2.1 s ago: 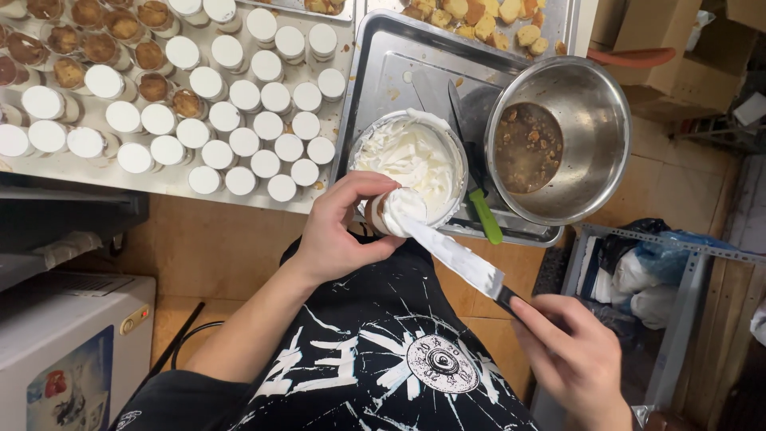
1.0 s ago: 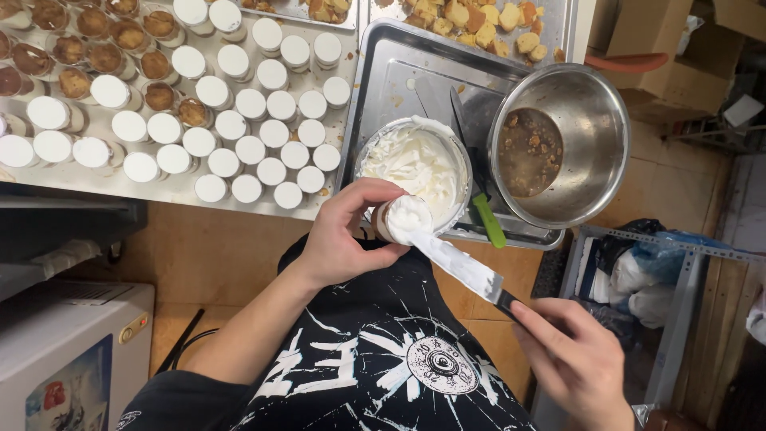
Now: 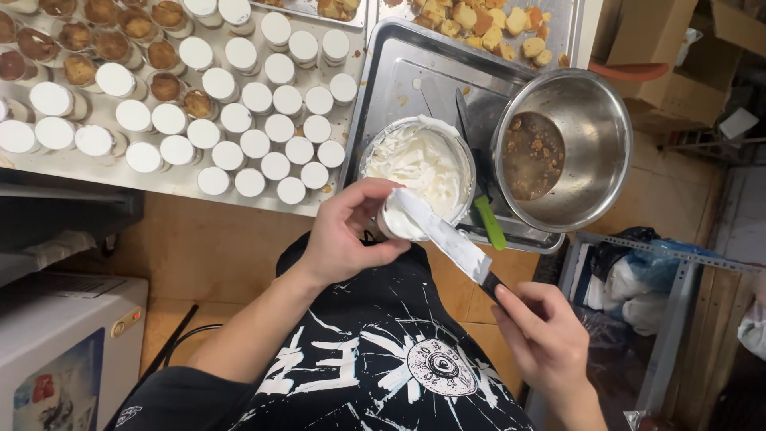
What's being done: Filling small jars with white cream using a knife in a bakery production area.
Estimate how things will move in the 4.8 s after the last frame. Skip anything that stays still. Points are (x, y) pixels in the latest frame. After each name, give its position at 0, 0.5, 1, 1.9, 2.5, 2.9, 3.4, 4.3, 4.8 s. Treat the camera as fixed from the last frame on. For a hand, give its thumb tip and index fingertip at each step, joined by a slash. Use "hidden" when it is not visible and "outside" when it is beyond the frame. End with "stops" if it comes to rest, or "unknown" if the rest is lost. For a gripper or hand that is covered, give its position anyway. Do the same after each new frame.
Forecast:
black-handled knife: (461, 251) (459, 234) (447, 252) (460, 236) (450, 254) (447, 249) (452, 260) (476, 272) (438, 221)
small dessert jar: (402, 215) (394, 200) (397, 203) (384, 186) (387, 224) (394, 242) (391, 228) (359, 193) (410, 203)
left hand: (403, 248)/(400, 194) (400, 225)/(385, 180) (397, 228)/(389, 180) (355, 170)/(390, 175) (377, 188)/(395, 217) (393, 203)/(412, 235) (385, 194)/(403, 222) (367, 220)/(355, 183) (417, 219)/(385, 190)
right hand: (500, 315)/(506, 290) (486, 291)/(492, 260) (469, 310)/(470, 280) (490, 292)/(498, 267) (493, 293)/(494, 270) (491, 288)/(489, 265) (487, 309)/(486, 285) (485, 310)/(488, 294) (457, 284)/(454, 251)

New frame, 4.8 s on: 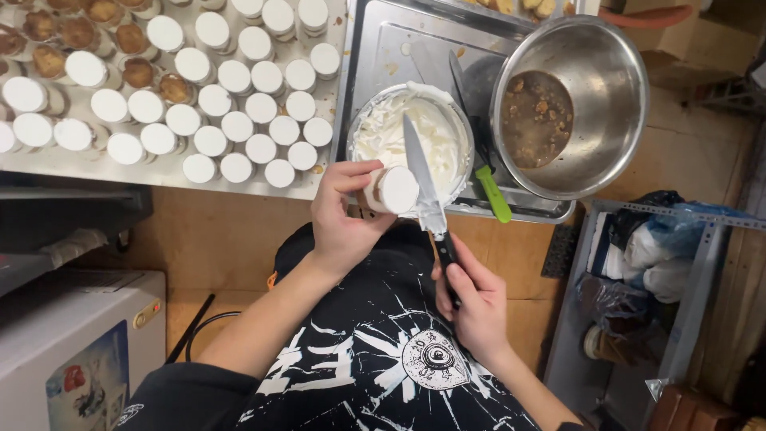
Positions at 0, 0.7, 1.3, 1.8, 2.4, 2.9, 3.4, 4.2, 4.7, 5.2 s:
black-handled knife: (430, 206) (423, 201) (412, 228) (462, 202) (495, 249) (480, 204) (459, 146) (455, 168) (487, 192) (441, 203)
small dessert jar: (394, 190) (380, 188) (380, 184) (356, 189) (287, 185) (162, 216) (140, 192) (104, 162) stops
left hand: (404, 206)/(365, 179) (390, 214)/(363, 170) (388, 210)/(361, 171) (370, 210)/(341, 172) (316, 201)/(284, 170) (212, 209)/(178, 197) (186, 196)/(150, 183) (45, 122)/(11, 98) (31, 127)/(12, 85) outside
right hand: (452, 270)/(448, 235) (453, 259)/(456, 229) (440, 272)/(442, 244) (473, 244)/(479, 226) (499, 301)/(509, 287) (473, 244)/(486, 220) (441, 221)/(458, 195) (417, 233)/(437, 206) (444, 247)/(468, 227) (471, 253)/(473, 227)

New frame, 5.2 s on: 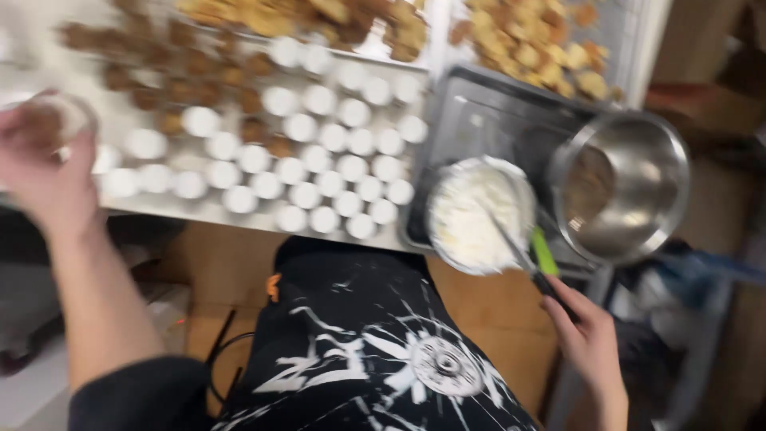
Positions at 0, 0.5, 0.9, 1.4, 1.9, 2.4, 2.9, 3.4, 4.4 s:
black-handled knife: (521, 254) (482, 225) (491, 258) (557, 252) (539, 244) (493, 260) (532, 262) (547, 266) (587, 305)
small dessert jar: (43, 126) (402, 238) (410, 247) (440, 240) (425, 235) (426, 230) (461, 240) (532, 249) (546, 278)
left hand: (103, 133)/(44, 113) (407, 248)/(382, 219) (414, 253)/(386, 230) (435, 250)/(414, 222) (429, 246)/(408, 216) (431, 244)/(411, 214) (460, 256)/(444, 224) (529, 267)/(514, 228) (520, 291)/(533, 245)
right hand: (549, 303)/(551, 279) (507, 249)/(500, 230) (526, 280)/(508, 266) (592, 287)/(582, 263) (571, 265)/(562, 255) (526, 273)/(513, 262) (568, 316)/(562, 288) (568, 323)/(580, 310) (643, 368)/(645, 349)

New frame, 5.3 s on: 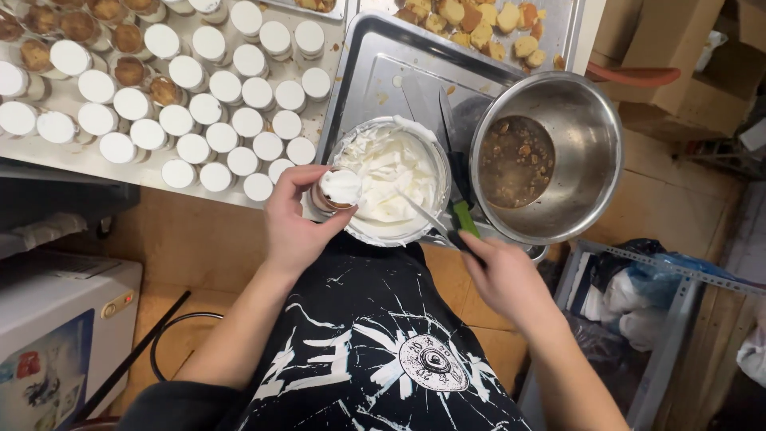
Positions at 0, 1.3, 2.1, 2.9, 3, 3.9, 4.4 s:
black-handled knife: (436, 223) (451, 237) (479, 244) (486, 245) (469, 243) (480, 233) (470, 227)
small dessert jar: (336, 190) (392, 201) (393, 205) (403, 208) (406, 207) (413, 201) (406, 186)
left hand: (354, 208)/(329, 174) (403, 230)/(394, 180) (399, 236)/(393, 182) (408, 237)/(403, 182) (411, 233)/(404, 180) (406, 230)/(410, 180) (406, 216)/(398, 168)
right hand: (465, 258)/(462, 233) (488, 299)/(491, 278) (511, 317)/(520, 290) (513, 312)/(521, 282) (494, 310)/(500, 278) (504, 299)/(504, 265) (494, 287)/(492, 255)

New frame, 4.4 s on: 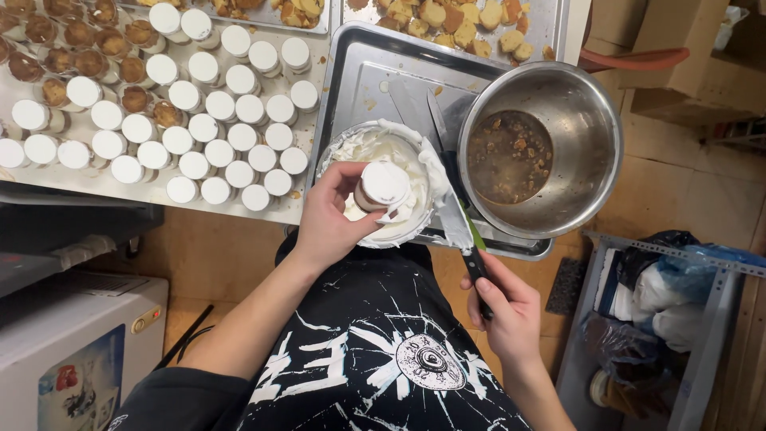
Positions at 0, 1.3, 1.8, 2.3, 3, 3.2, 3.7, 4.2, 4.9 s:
black-handled knife: (455, 224) (469, 175) (476, 136) (498, 159) (432, 233) (428, 236) (442, 238) (426, 225) (435, 226)
small dessert jar: (382, 187) (373, 173) (406, 189) (384, 173) (364, 153) (367, 153) (364, 159) (377, 182) (374, 196)
left hand: (384, 216)/(372, 170) (388, 200)/(356, 159) (417, 221)/(398, 169) (403, 206)/(381, 159) (385, 182)/(345, 125) (388, 182)/(346, 125) (386, 191)/(346, 134) (399, 208)/(356, 163) (383, 215)/(360, 178)
right hand: (482, 284)/(479, 251) (453, 241)/(446, 227) (422, 216)/(433, 196) (484, 223)/(469, 207) (465, 283)/(465, 258) (461, 285)/(460, 261) (476, 291)/(448, 280) (462, 270)/(441, 249) (472, 273)/(443, 260)

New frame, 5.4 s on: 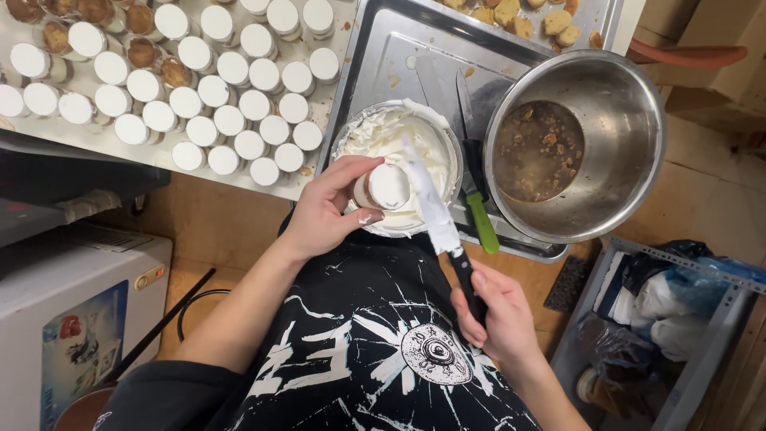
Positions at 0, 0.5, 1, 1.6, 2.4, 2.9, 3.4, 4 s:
black-handled knife: (438, 221) (427, 224) (442, 223) (417, 248) (458, 232) (433, 257) (430, 234) (426, 222)
small dessert jar: (384, 187) (382, 189) (378, 187) (384, 205) (373, 192) (381, 198) (377, 171) (389, 181)
left hand: (380, 220)/(380, 163) (358, 196)/(385, 171) (348, 166)/(381, 168) (371, 169)/(389, 197) (362, 155)/(392, 181) (366, 164)/(389, 188) (360, 184)/(373, 157) (382, 211)/(369, 168)
right hand: (479, 272)/(451, 256) (459, 281)/(466, 255) (482, 285)/(489, 256) (466, 294)/(464, 266) (484, 293)/(490, 267) (469, 308)/(463, 279) (466, 292)/(471, 265) (461, 281)/(464, 250)

